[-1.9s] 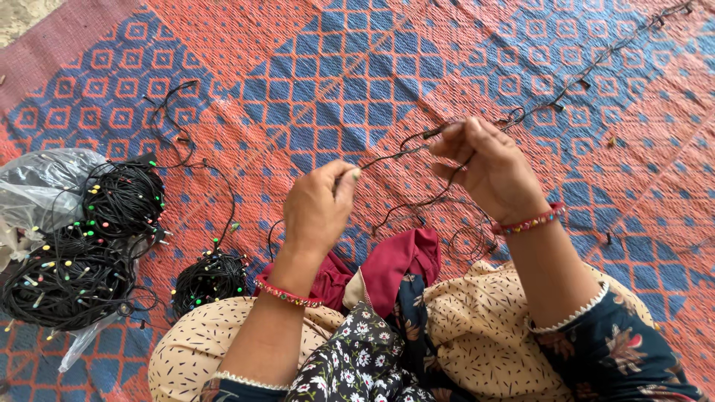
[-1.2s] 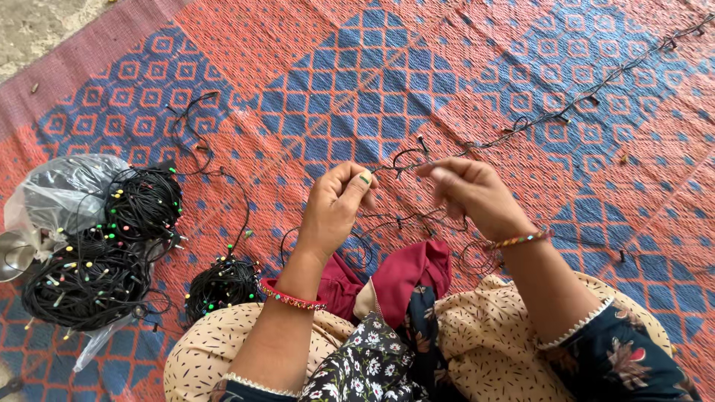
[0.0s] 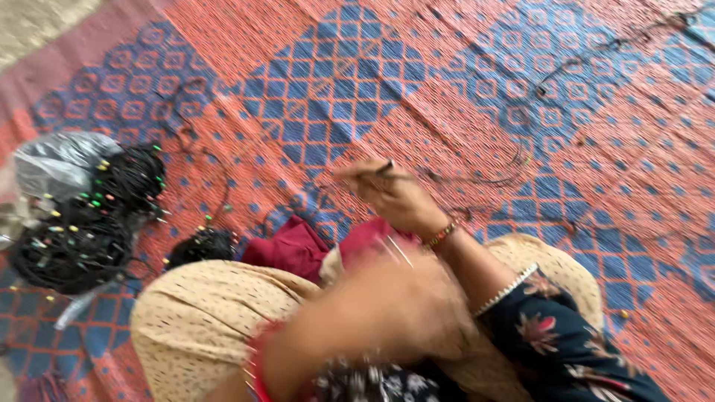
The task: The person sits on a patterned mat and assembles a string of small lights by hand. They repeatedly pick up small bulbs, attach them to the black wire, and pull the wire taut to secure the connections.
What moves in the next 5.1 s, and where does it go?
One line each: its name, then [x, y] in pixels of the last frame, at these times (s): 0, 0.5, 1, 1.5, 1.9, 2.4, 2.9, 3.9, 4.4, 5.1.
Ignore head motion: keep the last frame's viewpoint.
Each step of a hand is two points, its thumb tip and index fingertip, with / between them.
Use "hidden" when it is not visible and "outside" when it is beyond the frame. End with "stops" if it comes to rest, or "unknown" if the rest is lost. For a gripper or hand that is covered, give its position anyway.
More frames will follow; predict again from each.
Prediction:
black light string strand: [430, 176] [420, 187] [360, 151] [407, 145] [427, 113] [386, 143] [336, 114] [373, 157] [385, 148] [367, 159]
left hand: [451, 331]/[471, 325] [404, 181]/[398, 174] [343, 156]/[341, 155] [310, 199]/[298, 199] [108, 166]/[94, 144] [381, 175]/[369, 145] [313, 130]/[329, 130] [362, 190]/[368, 186] [365, 177]/[368, 180] [329, 148]/[325, 154]
right hand: [359, 188]/[341, 182] [355, 204]/[351, 185] [382, 158]/[353, 170] [455, 113]/[437, 108] [458, 105]/[439, 90] [370, 174]/[354, 157] [360, 224]/[339, 218] [378, 166]/[370, 166] [384, 161]/[382, 157] [384, 178]/[382, 179]

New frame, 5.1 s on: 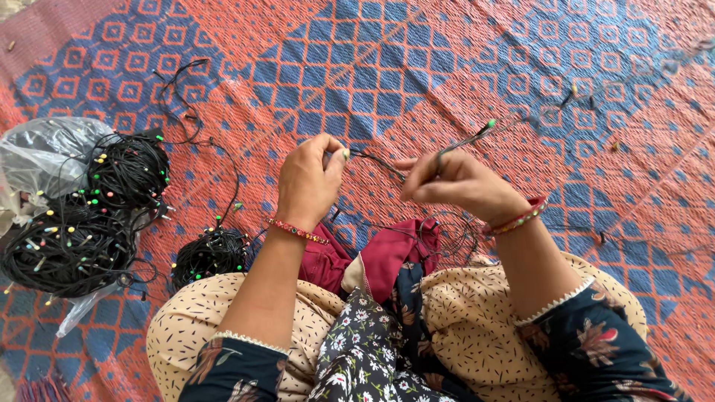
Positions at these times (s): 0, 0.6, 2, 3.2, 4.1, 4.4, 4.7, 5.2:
black light string strand: [391, 168] [419, 150] [414, 162] [391, 168] [388, 173] [386, 157] [386, 147] [431, 152]
left hand: [347, 151]/[341, 157] [395, 185]/[398, 158] [379, 167]/[377, 170] [364, 184]/[361, 157] [350, 183]/[345, 181] [351, 159]/[363, 175] [351, 161]/[353, 172] [353, 186]/[342, 182]
right hand: [412, 193]/[409, 193] [402, 169]/[399, 126] [389, 191]/[376, 148] [420, 159]/[424, 147] [417, 211]/[414, 208] [405, 238]/[397, 234] [390, 218]/[384, 217] [522, 97]/[493, 109]

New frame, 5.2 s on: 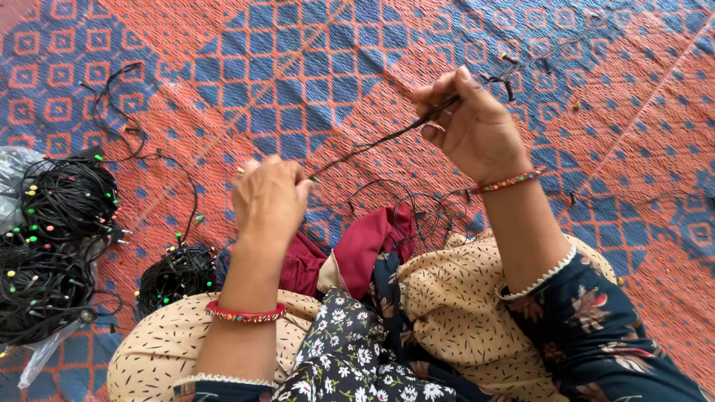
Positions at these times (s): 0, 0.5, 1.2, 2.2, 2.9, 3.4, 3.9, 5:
black light string strand: [385, 138] [352, 149] [348, 171] [392, 117] [396, 138] [408, 114] [415, 100] [365, 121]
left hand: [312, 183]/[300, 181] [337, 164]/[333, 168] [313, 169]/[313, 169] [49, 139]/[26, 130] [352, 192]/[326, 177] [382, 158]/[381, 164] [352, 128]/[362, 139] [325, 150]/[327, 141]
right hand: [468, 71]/[441, 87] [362, 185]/[352, 175] [364, 172]/[358, 152] [541, 86]/[546, 82] [419, 117]/[416, 113] [488, 88]/[493, 78] outside [383, 151]/[378, 112]

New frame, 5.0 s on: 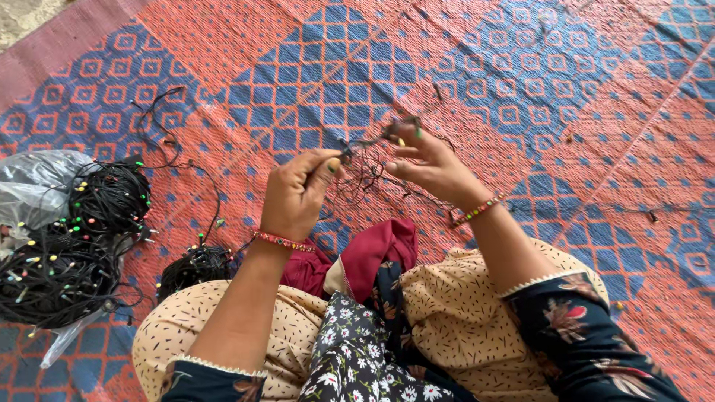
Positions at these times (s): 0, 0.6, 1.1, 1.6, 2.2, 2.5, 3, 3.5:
black light string strand: [374, 140] [352, 125] [376, 153] [283, 97] [384, 144] [385, 156] [370, 164] [369, 171]
left hand: [338, 161]/[340, 154] [315, 152]/[318, 150] [336, 172]/[334, 169] [239, 124]/[242, 123] [343, 165]/[343, 159] [352, 181]/[347, 187] [325, 164]/[320, 164] [340, 188]/[344, 192]
right hand: [389, 167]/[386, 134] [419, 202]/[416, 181] [425, 128]/[417, 158] [419, 211]/[423, 199] [405, 168]/[414, 142] [404, 141]/[408, 166] [388, 172]/[396, 181] [370, 185]/[365, 186]

